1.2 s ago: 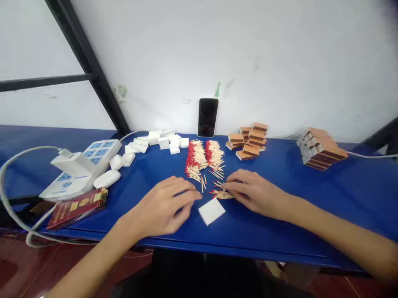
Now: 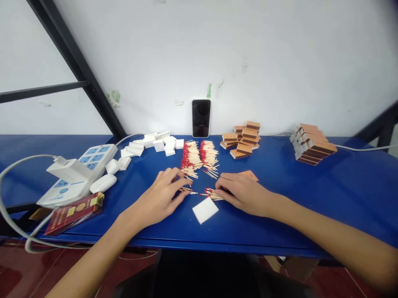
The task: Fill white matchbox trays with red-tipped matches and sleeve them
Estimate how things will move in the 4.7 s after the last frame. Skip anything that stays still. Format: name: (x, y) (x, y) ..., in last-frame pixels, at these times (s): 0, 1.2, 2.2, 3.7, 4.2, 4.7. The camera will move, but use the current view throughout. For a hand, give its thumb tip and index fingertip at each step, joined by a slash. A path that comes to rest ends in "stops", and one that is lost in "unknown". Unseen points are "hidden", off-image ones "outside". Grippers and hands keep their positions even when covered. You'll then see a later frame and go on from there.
white matchbox tray: (205, 210) (188, 221) (198, 221) (185, 224) stops
small bunch of red-tipped matches: (214, 195) (216, 201) (203, 227) hidden hidden hidden
few red-tipped matches: (189, 190) (186, 204) (186, 204) (183, 210) (178, 224) (178, 224)
left hand: (187, 191)/(193, 187) (194, 228)/(193, 221) (204, 230)/(204, 217) (182, 222)/(172, 198) (173, 218)/(178, 209) (176, 220)/(181, 221)
right hand: (217, 190)/(220, 195) (226, 203)/(227, 205) (204, 224)/(210, 231) (205, 197)/(205, 201) (202, 212)/(202, 214) (201, 214)/(202, 218)

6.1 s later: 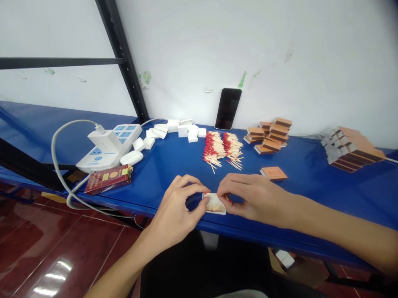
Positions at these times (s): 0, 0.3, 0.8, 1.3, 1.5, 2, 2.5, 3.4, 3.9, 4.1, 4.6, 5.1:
few red-tipped matches: hidden hidden hidden hidden hidden hidden (234, 182) (209, 205) (209, 204) (213, 204) (213, 208) (210, 204)
left hand: (207, 197)/(212, 196) (211, 198)/(213, 196) (208, 197)/(212, 200) (211, 204)/(216, 199) (214, 216)/(217, 203) (212, 216)/(214, 204) (212, 215)/(225, 211) (212, 212)/(213, 195) (210, 209)/(212, 200) (211, 211)/(214, 200) (213, 210)/(216, 204) (213, 212)/(216, 204)
right hand: (224, 198)/(222, 204) (227, 199)/(225, 205) (224, 201)/(215, 203) (232, 193)/(228, 198) (229, 200)/(226, 204) (230, 208)/(218, 208) (245, 181)/(241, 185) (217, 206)/(223, 213) (215, 205)/(214, 206) (219, 204)/(216, 206) (220, 209)/(221, 209) (219, 206)/(217, 209)

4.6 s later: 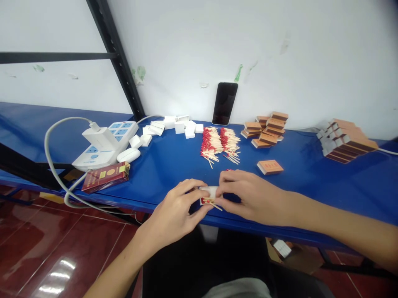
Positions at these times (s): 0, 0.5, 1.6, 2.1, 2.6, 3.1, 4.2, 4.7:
small bunch of red-tipped matches: hidden hidden (232, 173) (230, 184) (233, 181) stops
right hand: (218, 202)/(218, 203) (216, 199)/(215, 202) (238, 175)/(238, 179) (241, 182)/(234, 185) (241, 172)/(243, 179) (237, 174)/(230, 177) (240, 171)/(237, 175) (246, 165)/(245, 168)

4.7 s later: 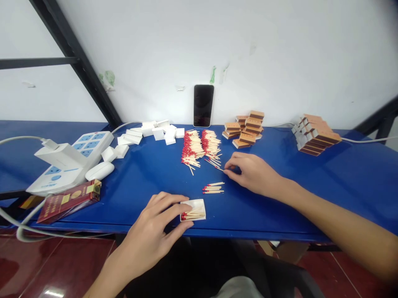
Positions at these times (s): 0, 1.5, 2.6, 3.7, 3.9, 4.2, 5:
small bunch of red-tipped matches: (214, 188) (212, 191) (215, 192) (211, 190) (211, 189) (201, 187) (196, 203)
left hand: (187, 221)/(193, 210) (188, 221)/(192, 210) (188, 221)/(193, 210) (189, 222)/(194, 205) (189, 221)/(193, 203) (189, 217)/(188, 187) (190, 220)/(194, 207)
right hand: (227, 169)/(227, 172) (221, 195)/(212, 191) (219, 169)/(216, 169) (214, 193)/(220, 195) (223, 189)/(220, 194) (207, 191)/(209, 194) (201, 196)/(193, 198)

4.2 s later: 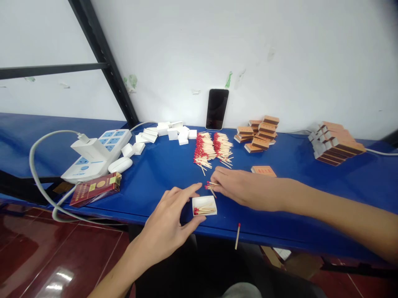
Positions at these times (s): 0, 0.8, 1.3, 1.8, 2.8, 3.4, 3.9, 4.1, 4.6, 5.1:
small bunch of red-tipped matches: (212, 187) (208, 202) (207, 204) hidden hidden hidden hidden hidden hidden hidden
single red-tipped match: (238, 236) (238, 236) (238, 236) (238, 236) (208, 203) hidden hidden hidden hidden hidden
small bunch of red-tipped matches: hidden hidden hidden hidden hidden hidden (225, 163) (225, 164) (198, 173) (206, 180)
left hand: (201, 214)/(202, 185) (202, 217)/(207, 205) (201, 217)/(198, 205) (202, 218)/(200, 211) (202, 217)/(207, 192) (201, 218)/(203, 211) (202, 217)/(204, 209) (201, 217)/(205, 207) (201, 217)/(206, 203) (202, 217)/(206, 203)
right hand: (220, 191)/(221, 195) (215, 195)/(206, 196) (218, 198)/(225, 207) (242, 229)/(227, 224) (229, 211)/(218, 213) (228, 182)/(224, 181) (230, 165)/(230, 167) (231, 165)/(228, 167) (202, 175)/(205, 176) (212, 180)/(212, 186)

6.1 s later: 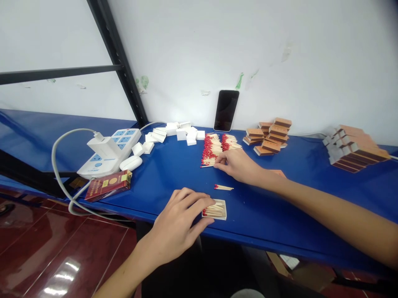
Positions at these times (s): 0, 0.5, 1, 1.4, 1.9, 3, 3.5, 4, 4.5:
left hand: (212, 219)/(215, 206) (212, 219)/(215, 207) (211, 219)/(215, 207) (211, 218)/(215, 206) (211, 218)/(215, 207) (211, 218)/(215, 206) (211, 218)/(216, 206) (211, 219)/(215, 206) (210, 217)/(213, 196)
right hand: (216, 165)/(217, 170) (227, 175)/(230, 180) (230, 175)/(234, 181) (226, 183)/(231, 187) (226, 184)/(232, 190) (211, 164)/(211, 168) (228, 180)/(230, 183) (223, 192)/(228, 192) (235, 193)/(238, 190)

